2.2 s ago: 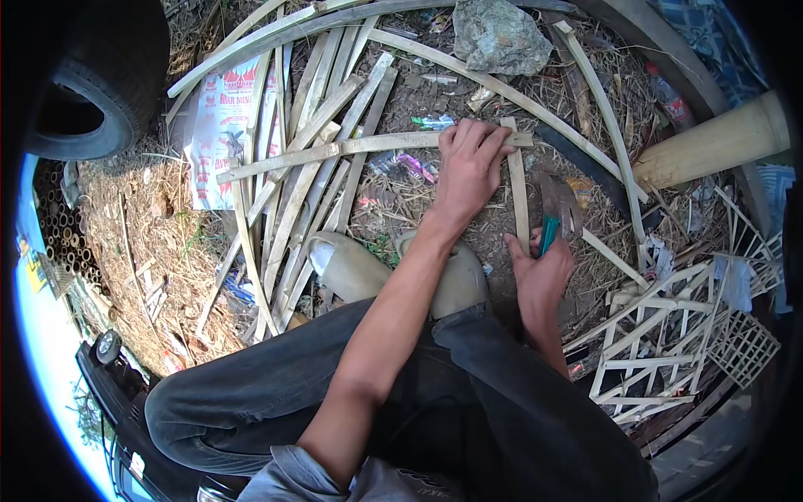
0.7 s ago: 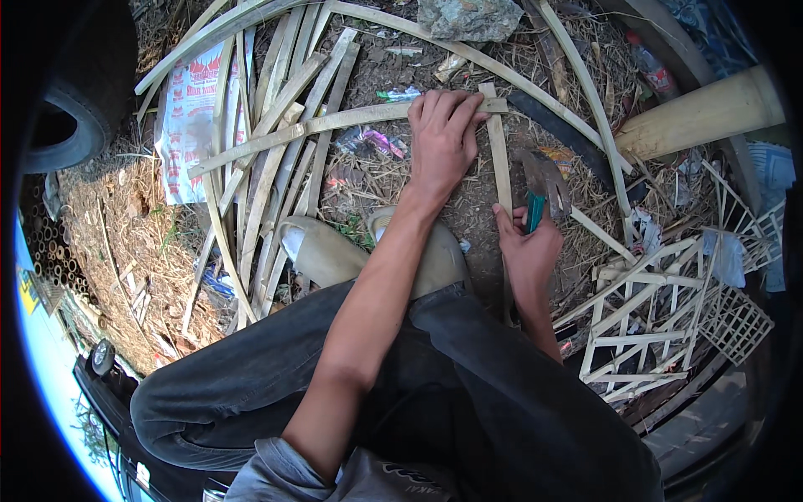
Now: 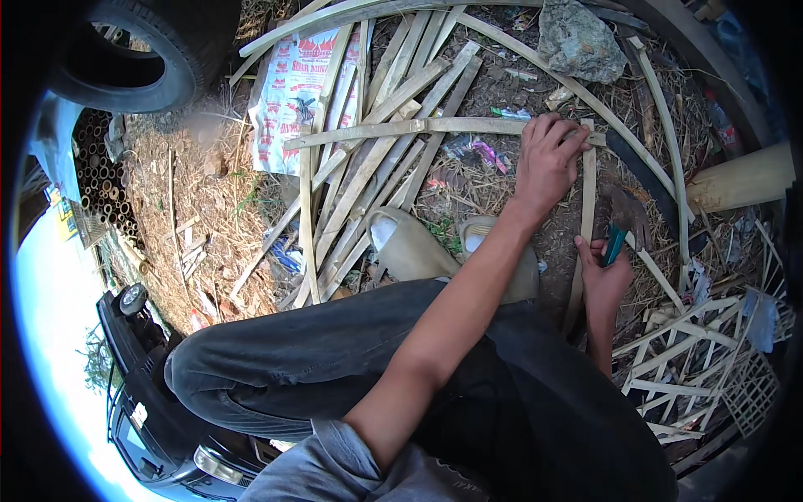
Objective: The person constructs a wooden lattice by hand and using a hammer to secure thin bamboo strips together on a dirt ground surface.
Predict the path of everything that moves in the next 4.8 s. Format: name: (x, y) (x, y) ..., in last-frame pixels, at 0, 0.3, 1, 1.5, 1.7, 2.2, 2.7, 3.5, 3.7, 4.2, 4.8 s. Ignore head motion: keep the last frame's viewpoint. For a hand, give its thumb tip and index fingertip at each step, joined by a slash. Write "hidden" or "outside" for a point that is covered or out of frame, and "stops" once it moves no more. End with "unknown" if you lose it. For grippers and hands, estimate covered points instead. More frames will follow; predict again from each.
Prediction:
claw hammer with green handle: (616, 242) (612, 244) (619, 222) (627, 188) (639, 202) (625, 190) (645, 200) (643, 209) (628, 200) (613, 195) (633, 204)
left hand: (580, 148)/(587, 131) (579, 148)/(585, 131) (580, 148)/(585, 132) (579, 147)/(584, 133) (581, 147)/(586, 133) (580, 147)/(585, 132) (582, 142)/(585, 128) (583, 147)/(574, 116) (577, 146)/(566, 116) stops
right hand: (582, 239)/(594, 248) (579, 241)/(593, 250) (601, 208)/(602, 225) (629, 194)/(617, 204) (630, 202)/(622, 212) (618, 195)/(610, 211) (639, 199)/(624, 207) (622, 209)/(621, 217) (614, 203)/(616, 212) (610, 196)/(612, 205) (625, 203)/(628, 206)

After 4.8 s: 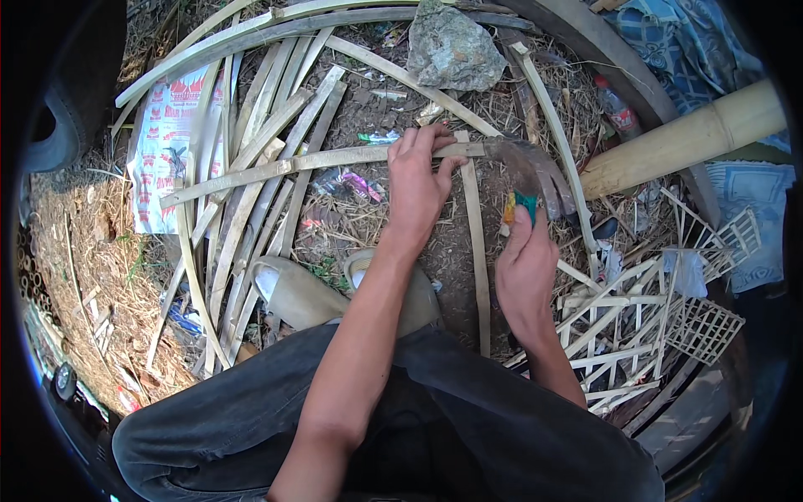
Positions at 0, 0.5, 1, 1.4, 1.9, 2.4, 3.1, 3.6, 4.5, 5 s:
claw hammer with green handle: (526, 207) (504, 201) (507, 207) (519, 211) (507, 209) (501, 205) (517, 212) (492, 210) (503, 206) (562, 226)
left hand: (461, 154)/(444, 129) (467, 160)/(451, 134) (467, 157)/(451, 130) (467, 160)/(450, 134) (468, 159)/(450, 135) (471, 154)/(454, 131) (455, 158)/(455, 138) (450, 151)/(446, 132) (452, 152)/(443, 136) (233, 163)/(188, 196)
right hand: (518, 208)/(521, 209) (504, 206)/(511, 201) (507, 202)/(509, 205) (521, 211)/(520, 209) (511, 206)/(508, 215) (515, 200)/(516, 204) (527, 206)/(516, 220) (517, 196)/(512, 209) (511, 192)/(510, 206) (563, 219)/(576, 226)

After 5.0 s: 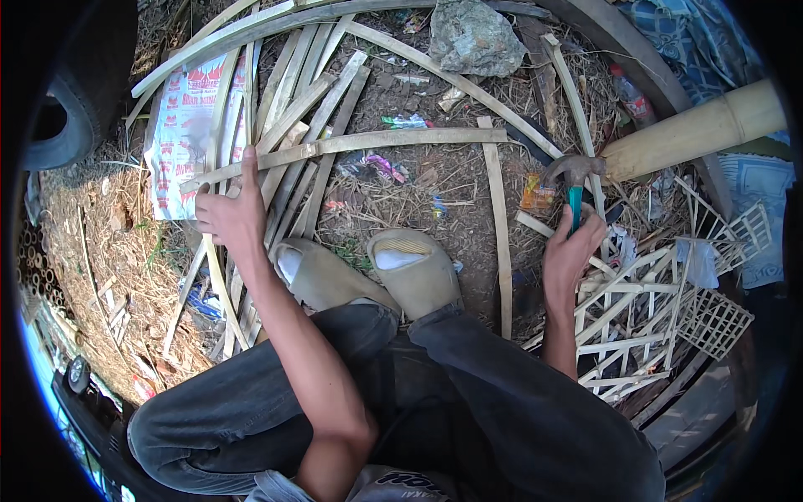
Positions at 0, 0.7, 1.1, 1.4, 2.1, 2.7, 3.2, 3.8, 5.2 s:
claw hammer with green handle: (575, 207) (590, 227) stops
nailed bamboo strip frame: (341, 143) (336, 127) (307, 110) outside outside outside hidden hidden hidden
left hand: (249, 152)/(203, 187) (231, 165)/(183, 227) (166, 161)/(118, 234) (137, 66)/(60, 146) (178, 139)/(174, 164) (261, 97)/(166, 133) (482, 55)/(376, 14) (428, 55)/(302, 39) (552, 74)/(500, 29)
right hand: (575, 202)/(587, 209) (487, 198)/(498, 202) (488, 217)/(502, 202) (569, 9)/(578, 5) (576, 74)/(559, 93) (517, 105)/(568, 54) (513, 58)/(554, 0) (654, 167)/(684, 117) (637, 211)/(639, 204)

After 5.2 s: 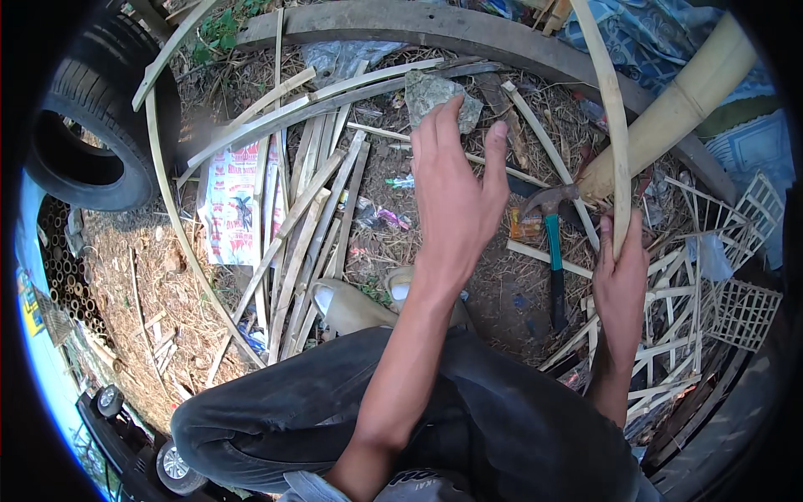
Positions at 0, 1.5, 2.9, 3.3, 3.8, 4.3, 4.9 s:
nailed bamboo strip frame: (205, 8) (428, 119) (439, 141) (419, 133) (455, 110) (466, 137) (462, 134)
weathered grey bamboo strip: (336, 102) (336, 102) (336, 102) (343, 103) (232, 236) (199, 225) (219, 192)
left hand: (499, 128)/(460, 101) (449, 171)/(411, 135) (338, 128)/(278, 94) (285, 157)/(259, 170) (103, 298)/(118, 317) (182, 308)/(193, 332) (247, 271)/(227, 272)
right hand: (608, 221)/(613, 215) (453, 180)/(474, 146) (483, 162)/(496, 147) (470, 153)/(493, 144) (517, 141)/(541, 139) (548, 184)/(565, 181) (543, 175)/(557, 177)

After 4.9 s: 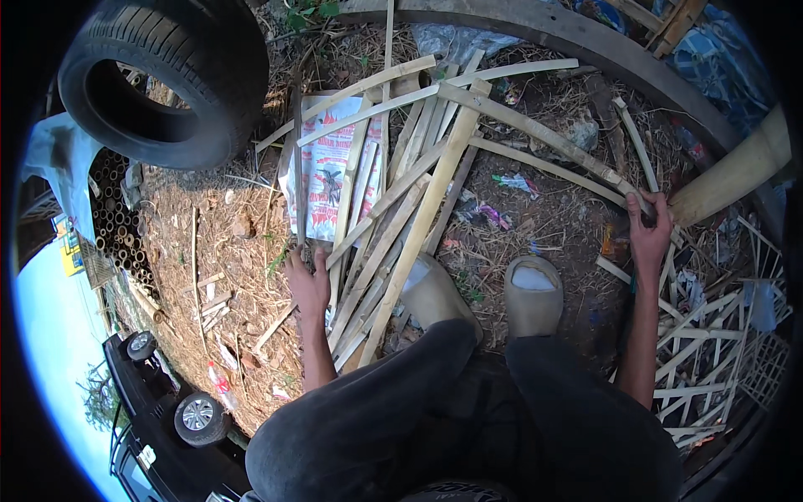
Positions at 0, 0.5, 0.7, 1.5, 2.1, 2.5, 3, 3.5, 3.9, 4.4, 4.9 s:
claw hammer with green handle: (639, 269) (639, 269) (639, 269) (639, 269) (639, 269) (639, 269) (639, 269) (639, 269) (639, 269) (637, 272) (590, 275)
nailed bamboo strip frame: (558, 142) (553, 146) (559, 141) (541, 140) (553, 139) (544, 112) (560, 156) (579, 171) (585, 170) (572, 158) (571, 138)
pale bamboo strip: (565, 173) (565, 173) (565, 173) (565, 173) (526, 216) (514, 250) (622, 267) (592, 237) (571, 216) (571, 224) (570, 203)
weathered grey bamboo strip: (299, 169) (319, 190) stops
grey rock: (567, 134) (567, 134) (567, 134) (557, 87) (568, 85) stops
left hand: (319, 251)/(297, 250) (526, 122)/(511, 71) (522, 126)/(504, 78) (457, 119)/(440, 78) (437, 106)/(405, 62) (389, 70)/(389, 80) (462, 118)/(442, 103) (451, 158)/(460, 165) (460, 150)/(459, 182) (450, 144)/(450, 175) (438, 121)/(441, 153)
right hand: (629, 194)/(641, 197) (593, 175)/(619, 162) (536, 139)/(564, 120) (579, 55)/(587, 42) (540, 224)/(526, 207) (458, 244)/(436, 219) (612, 256)/(630, 266) (563, 196)/(577, 217) (554, 201)/(571, 209) (626, 314)/(641, 308) (572, 335)/(595, 318)

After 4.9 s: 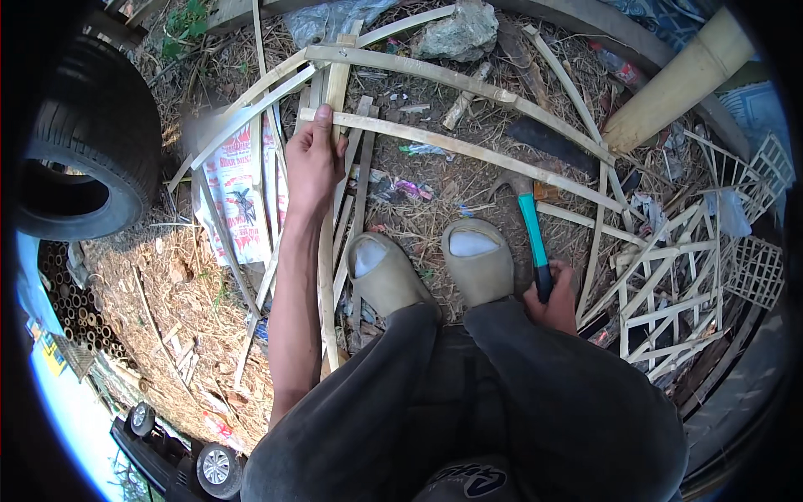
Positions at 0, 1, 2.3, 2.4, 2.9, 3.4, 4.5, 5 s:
claw hammer with green handle: (531, 226) (625, 235) (625, 235) (625, 235) (625, 235) hidden hidden hidden
nailed bamboo strip frame: (477, 87) (445, 88) (457, 27) (435, 56) (429, 91) (454, 102) (510, 129) (517, 133)
pale bamboo strip: (489, 156) (446, 160) (457, 130) (438, 141) (455, 148) (470, 159) (512, 183) (518, 184)
left hand: (325, 107)/(338, 140) (283, 131)/(300, 162) (250, 86)/(264, 127) (257, 125)/(275, 160) (292, 161)/(299, 194) (322, 153)/(331, 187) (393, 157)/(398, 187) (402, 156)/(405, 183)
right hand: (532, 288)/(551, 264) (582, 235)/(588, 232) (615, 205)/(604, 208) (599, 206)/(589, 211) (577, 194)/(614, 178) (600, 183)/(606, 173) (623, 222)/(629, 217) (619, 221)/(630, 219)

